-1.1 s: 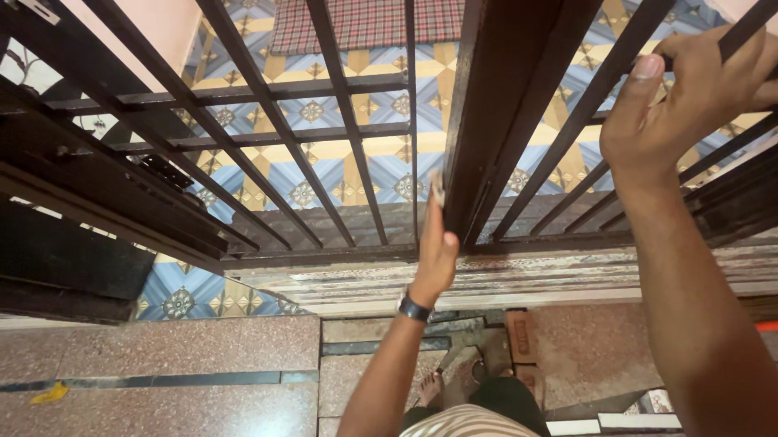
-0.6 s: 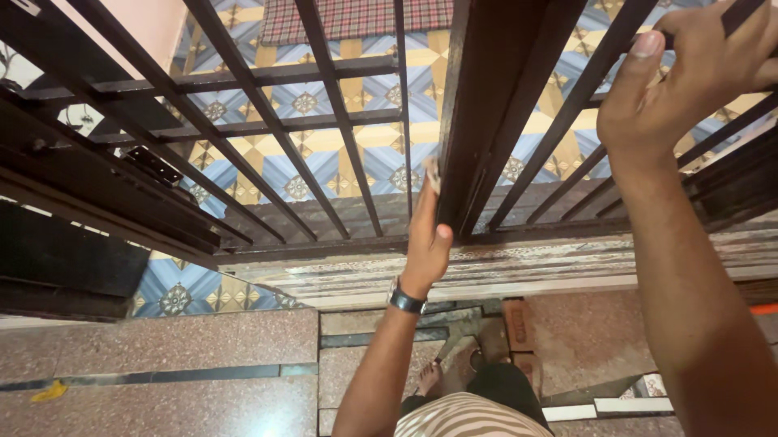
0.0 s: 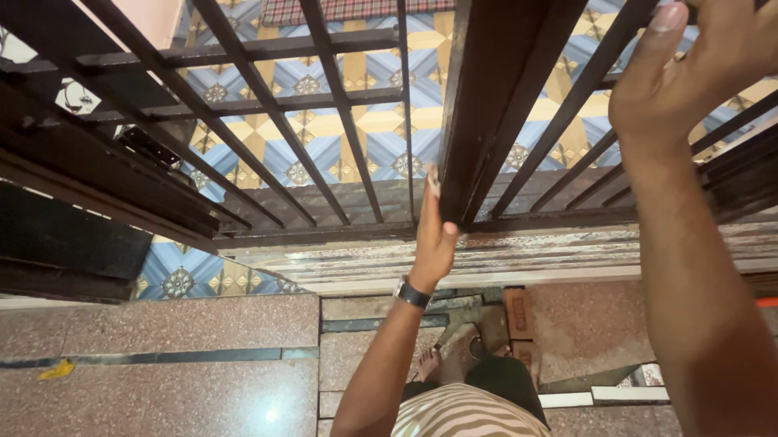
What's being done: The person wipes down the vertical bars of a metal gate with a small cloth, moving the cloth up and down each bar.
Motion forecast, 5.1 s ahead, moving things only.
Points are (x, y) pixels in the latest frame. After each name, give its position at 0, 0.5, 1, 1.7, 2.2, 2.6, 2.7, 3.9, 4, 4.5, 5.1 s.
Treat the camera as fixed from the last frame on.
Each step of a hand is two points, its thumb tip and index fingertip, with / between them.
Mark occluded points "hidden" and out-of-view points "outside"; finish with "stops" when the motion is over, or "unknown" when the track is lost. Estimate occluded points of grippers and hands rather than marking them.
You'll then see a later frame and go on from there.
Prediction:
small off-white cloth: (433, 180) (433, 179) (439, 171) (436, 178) (433, 177) (435, 174) (437, 169) (439, 150) (434, 171) (436, 132) (441, 8)
left hand: (447, 224)/(429, 174) (434, 227)/(429, 176) (434, 223)/(432, 171) (441, 219)/(432, 174) (455, 219)/(427, 172) (436, 202)/(429, 168) (444, 211)/(430, 166) (459, 210)/(427, 149) (454, 211)/(425, 165) (454, 197)/(423, 134) (479, 96)/(433, 13)
right hand: (673, 18)/outside (677, 20)/outside (667, 35)/outside (614, 76)/(643, 59) (609, 79)/(634, 61) (612, 73)/(637, 59) (615, 76)/(637, 60) (597, 87)/(616, 65) stops

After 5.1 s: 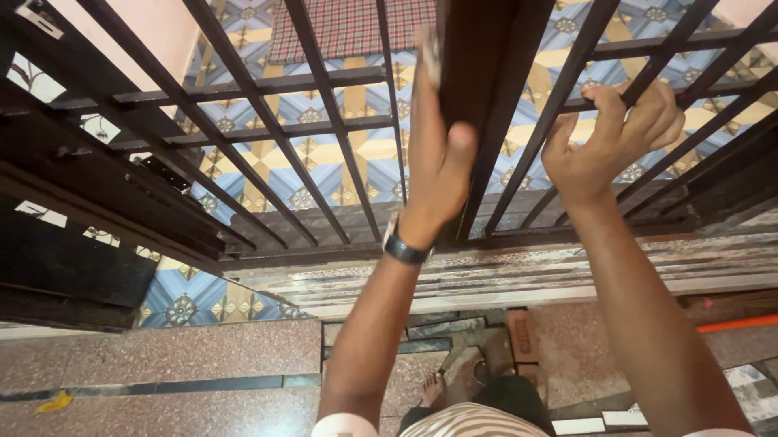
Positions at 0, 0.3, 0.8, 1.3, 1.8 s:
small off-white cloth: (430, 55) (441, 18) (482, 62) (495, 51) (493, 42)
left hand: (466, 131)/(424, 56) (473, 72)/(427, 24) (463, 100)/(488, 60) (555, 114)/(518, 51) (551, 112)/(517, 38)

